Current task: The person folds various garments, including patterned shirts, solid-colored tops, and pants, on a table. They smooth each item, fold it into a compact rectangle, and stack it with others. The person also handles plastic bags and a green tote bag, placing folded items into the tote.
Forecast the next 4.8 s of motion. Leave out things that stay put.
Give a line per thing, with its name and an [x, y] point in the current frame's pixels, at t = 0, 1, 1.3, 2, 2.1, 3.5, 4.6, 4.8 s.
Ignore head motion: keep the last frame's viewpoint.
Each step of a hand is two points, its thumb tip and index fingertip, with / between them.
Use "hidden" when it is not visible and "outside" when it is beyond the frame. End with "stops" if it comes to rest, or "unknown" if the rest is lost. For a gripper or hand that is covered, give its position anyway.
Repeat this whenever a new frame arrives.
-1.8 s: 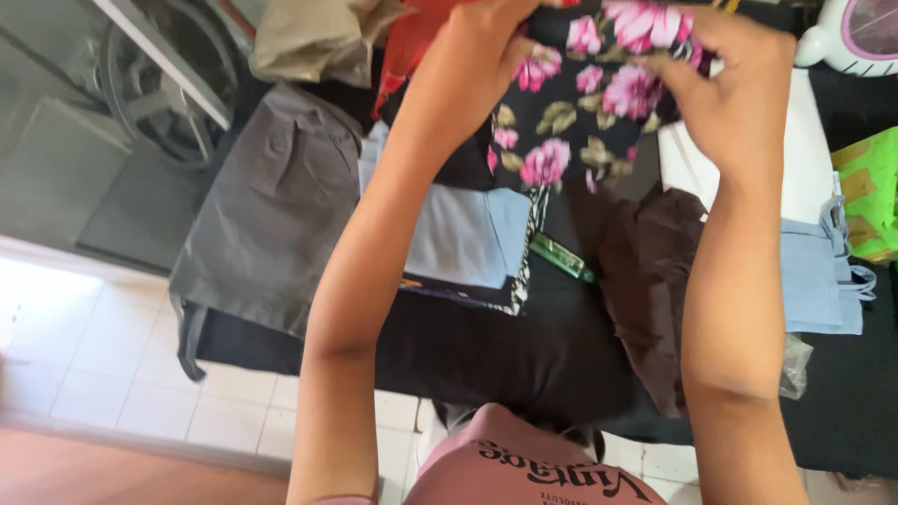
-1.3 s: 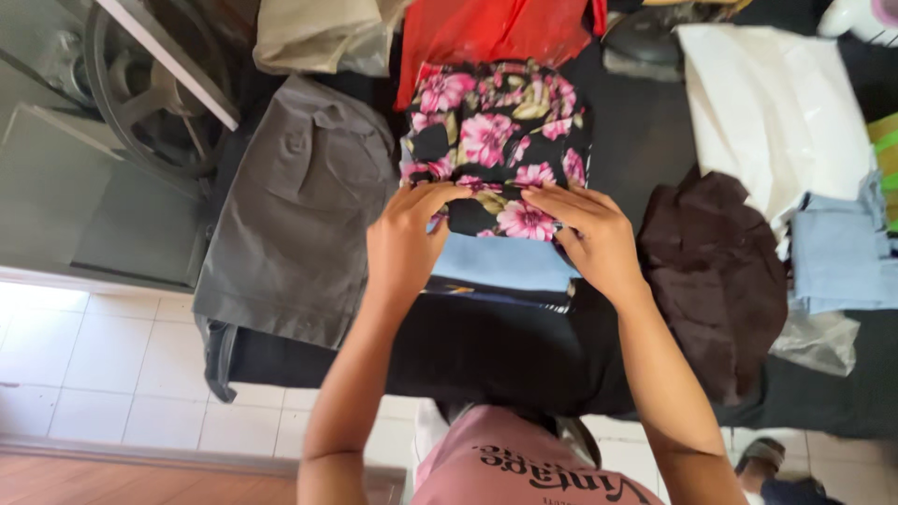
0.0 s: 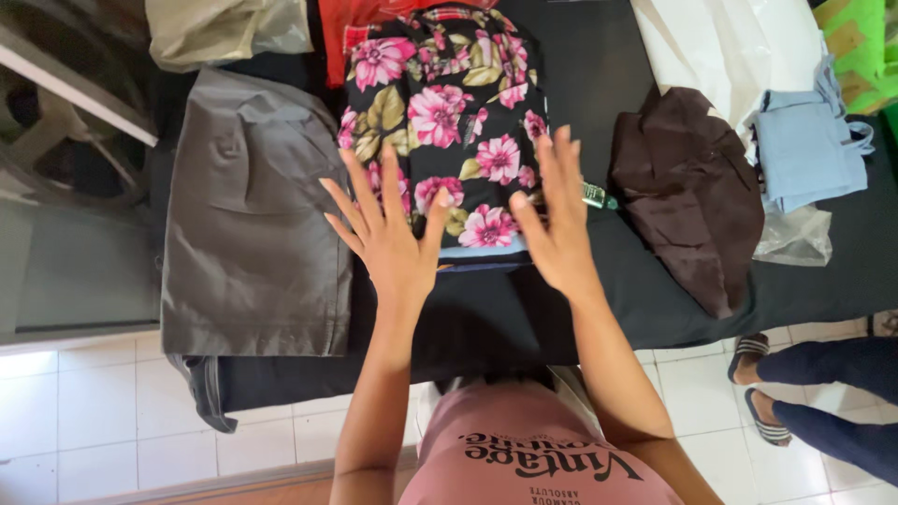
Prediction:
light blue strappy tops: [810, 147] [810, 147] [834, 153] [848, 162] [846, 164] [750, 172] [447, 97] [454, 153]
black and white leopard-print garment: hidden hidden [801, 175] [801, 175] [806, 174] [651, 185] [145, 47] [222, 30]
left hand: [444, 198]/[385, 153] [760, 223]/[770, 184] [766, 218]/[784, 178] [762, 202]/[776, 168] [768, 196]/[774, 169] [604, 159]/[618, 157] [65, 110]/[80, 38] [135, 66]/[144, 11]
right hand: [511, 201]/[538, 144] [759, 210]/[814, 181] [808, 195]/[826, 179] [781, 206]/[819, 174] [798, 207]/[821, 180] [796, 181]/[785, 149] [527, 138]/[484, 95] [492, 221]/[447, 188]

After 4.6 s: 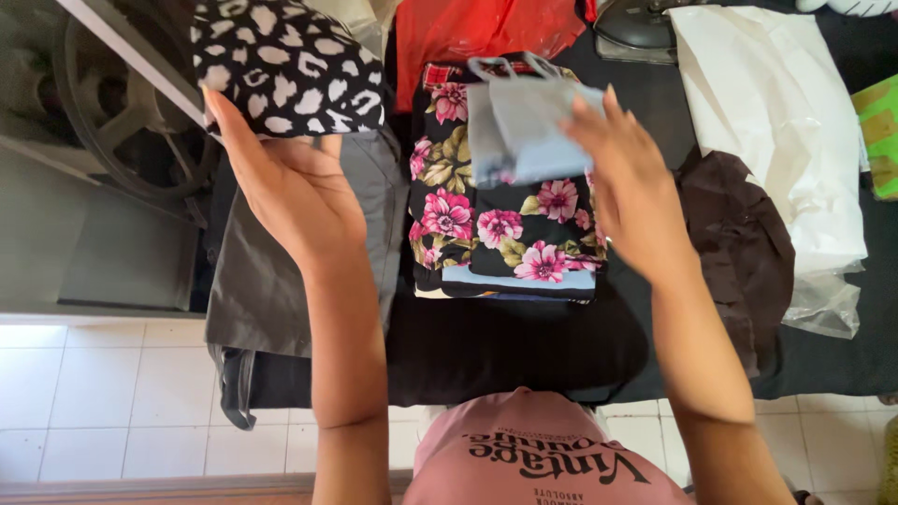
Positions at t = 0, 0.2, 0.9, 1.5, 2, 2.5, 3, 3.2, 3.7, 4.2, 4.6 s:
light blue strappy tops: [536, 129] [529, 180] [533, 233] stops
black and white leopard-print garment: [288, 67] [348, 57] [543, 74] [495, 130] [513, 121] stops
dark brown collared shirt: [737, 252] [737, 252] [737, 252] [737, 252] [737, 252] [737, 252] [737, 252] [737, 252] [737, 252] [715, 250] [705, 248]
left hand: [222, 115]/[234, 55] [277, 82]/[283, 36] [474, 74]/[514, 47] [450, 94]/[423, 56] [506, 138]/[490, 92] [504, 137]/[487, 91] [546, 146]/[519, 75] [697, 251]/[710, 204] [688, 285]/[668, 265] [638, 289]/[603, 271] [641, 301]/[618, 278]
right hand: [602, 173]/[570, 130] [554, 247]/[517, 212] [661, 44]/[602, 48] [567, 154]/[566, 130] [518, 142]/[517, 96] [525, 146]/[523, 101] [624, 178]/[640, 139] [709, 235]/[732, 208] [731, 315]/[734, 291] [713, 319]/[734, 319] [719, 308]/[712, 298]

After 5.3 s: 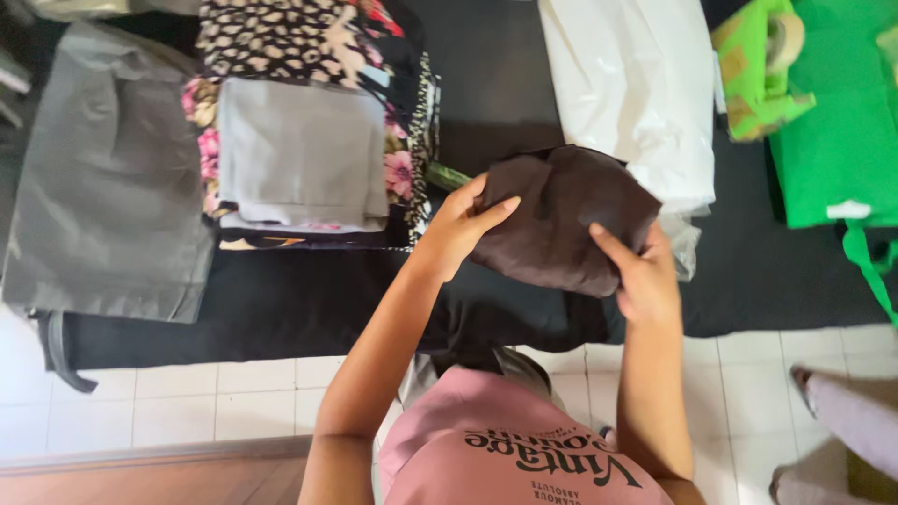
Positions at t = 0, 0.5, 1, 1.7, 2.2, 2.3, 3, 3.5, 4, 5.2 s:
dark brown collared shirt: [564, 217] outside [334, 84] [319, 112] stops
left hand: [514, 205]/[519, 176] outside [266, 118]/[261, 75] [263, 81]/[230, 28] [293, 123]/[260, 71] [293, 122]/[259, 66] [593, 242]/[601, 207] [639, 165]/[653, 146] [630, 154]/[677, 136] [640, 221]/[659, 167]
right hand: [595, 232]/[610, 202] outside [379, 121]/[392, 83] [334, 83]/[358, 24] [302, 124]/[305, 72] [304, 126]/[312, 75] [656, 216]/[658, 201] [692, 178]/[740, 137] [732, 161]/[757, 114] [675, 212]/[671, 199]

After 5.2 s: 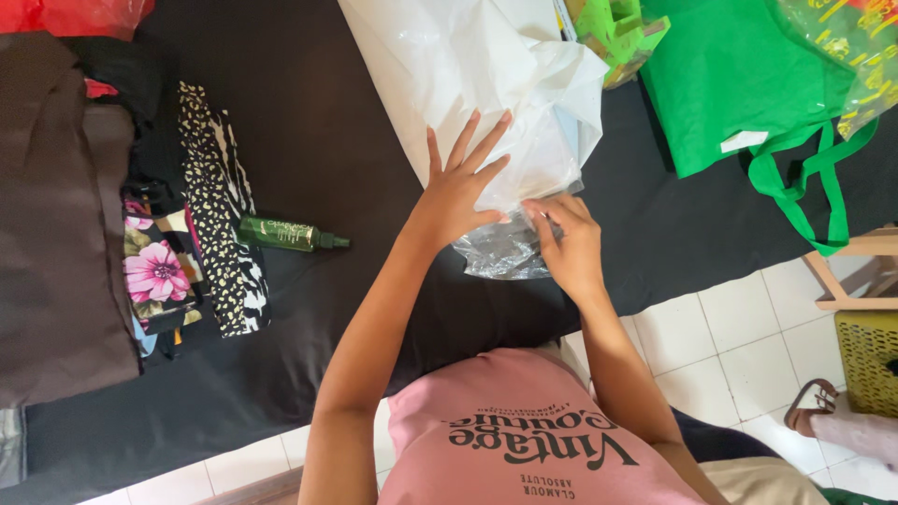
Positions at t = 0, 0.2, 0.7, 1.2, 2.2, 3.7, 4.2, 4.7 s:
left hand: [504, 230]/[510, 163] [508, 241]/[505, 166] [484, 222]/[494, 173] [468, 236]/[465, 196] [453, 199]/[449, 189] [489, 207]/[477, 179] [483, 221]/[481, 168] [510, 207]/[496, 157]
right hand: [536, 214]/[527, 200] [538, 223]/[531, 210] [504, 251]/[498, 230] [499, 238]/[499, 231] [478, 228]/[467, 206] [465, 266]/[482, 260] [462, 255]/[470, 232] [482, 252]/[476, 239]

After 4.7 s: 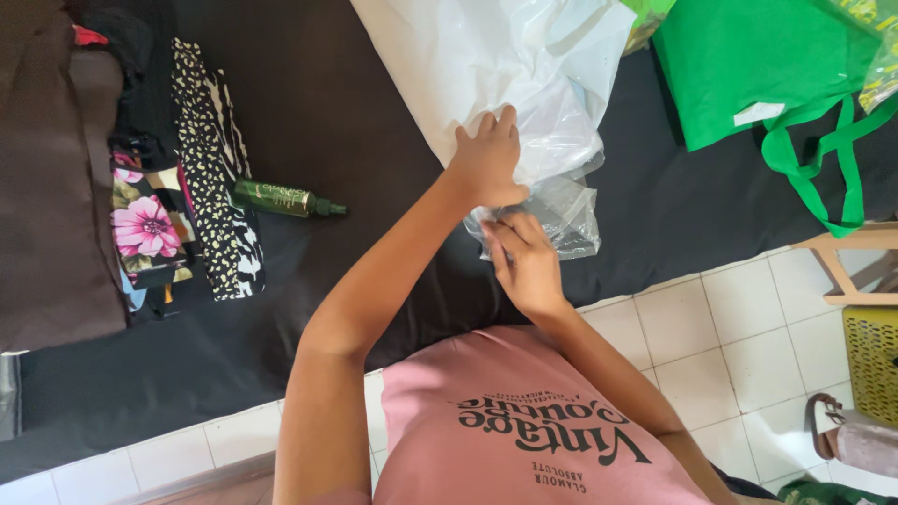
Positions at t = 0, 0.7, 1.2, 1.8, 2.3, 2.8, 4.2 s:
clear plastic bag: [547, 210] [544, 206] [562, 204] [606, 225] [635, 201] [662, 216] [835, 149]
left hand: [515, 193]/[501, 142] [497, 197]/[499, 157] [508, 202]/[505, 152] [517, 192]/[511, 157] [524, 196]/[530, 146] [524, 188]/[558, 146] [619, 212]/[621, 201]
right hand: [490, 236]/[484, 222] [551, 232]/[568, 215] [551, 212]/[555, 209] [535, 211]/[543, 190] [614, 190]/[638, 154] [647, 204]/[657, 173] [750, 126]/[777, 93]

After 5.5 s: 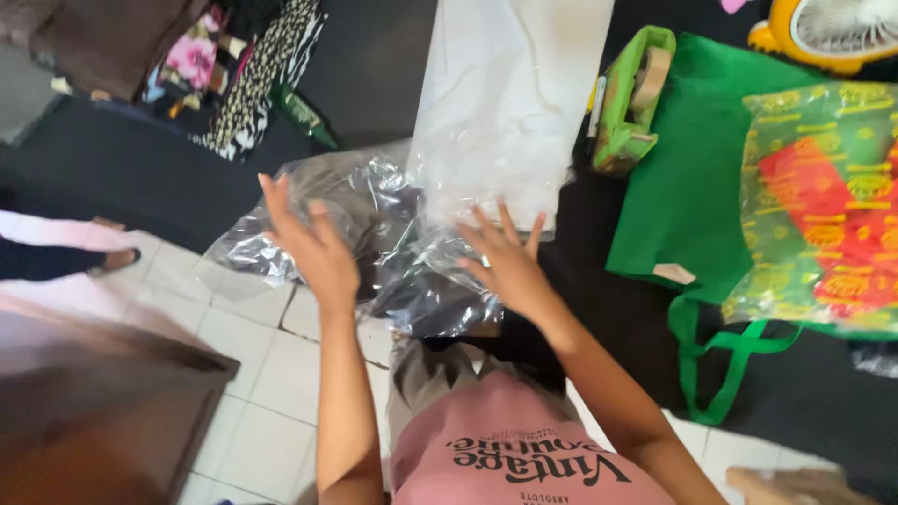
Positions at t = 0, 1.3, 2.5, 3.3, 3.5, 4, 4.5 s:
stack of white plastic bags: [505, 91] [497, 93] outside outside outside outside outside
clear plastic bag: [358, 238] outside stops
left hand: [322, 205]/[284, 176] [438, 147]/[407, 137] [511, 17]/outside [495, 48]/outside [484, 66]/[492, 9] [469, 51]/[495, 24] [467, 51]/[468, 3]
right hand: [462, 263]/[459, 221] [564, 174]/[566, 196] [582, 16]/outside [532, 60]/[550, 34] [513, 82]/[541, 23] [519, 73]/[506, 31] [554, 41]/[572, 13]

